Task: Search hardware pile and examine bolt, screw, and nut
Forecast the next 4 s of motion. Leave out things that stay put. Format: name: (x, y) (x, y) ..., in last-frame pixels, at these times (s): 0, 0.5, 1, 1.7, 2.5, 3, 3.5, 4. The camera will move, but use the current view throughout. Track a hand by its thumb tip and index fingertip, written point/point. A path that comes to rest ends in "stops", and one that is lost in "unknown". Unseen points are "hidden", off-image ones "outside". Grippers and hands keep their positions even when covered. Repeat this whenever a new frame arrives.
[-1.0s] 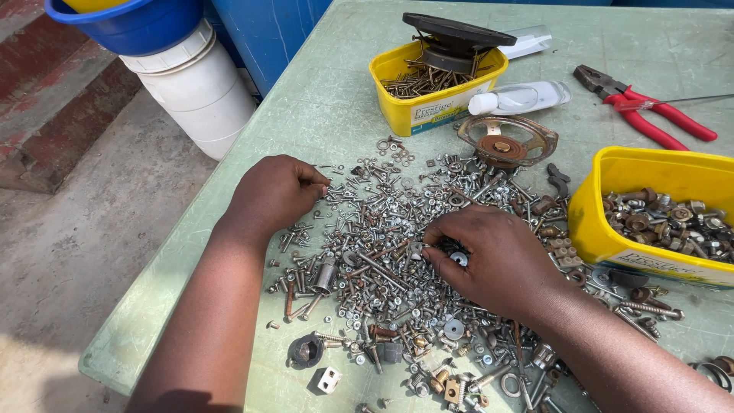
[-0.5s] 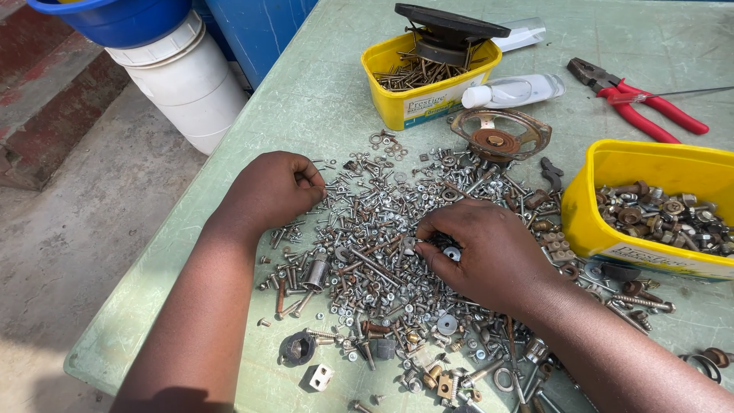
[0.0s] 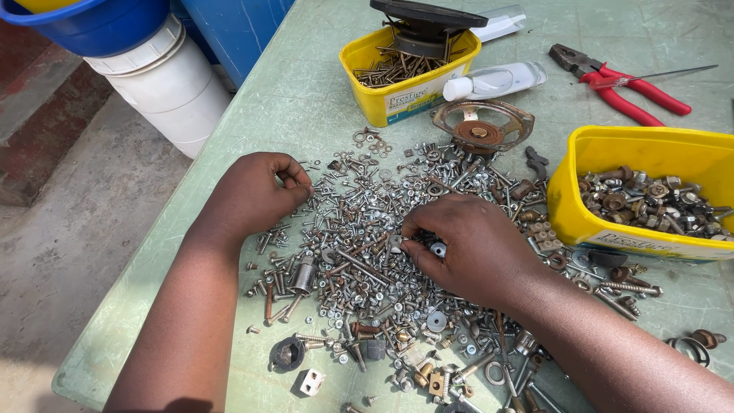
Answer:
small metal nut: hidden hidden hidden hidden (420, 220) (430, 206) (422, 215) (417, 216)
left hand: (303, 193)/(308, 192) (313, 196)/(311, 191) (323, 189)/(325, 183) (322, 191)/(324, 180) (363, 228)/(373, 209) (339, 237)/(360, 215) (322, 211)/(324, 206) (314, 221)/(313, 219)
right hand: (405, 244)/(407, 238) (405, 244)/(407, 239) (407, 244)/(407, 239) (406, 245)/(408, 241) (416, 230)/(421, 220) (428, 216)/(419, 202) (429, 225)/(421, 209) (427, 223)/(416, 212)

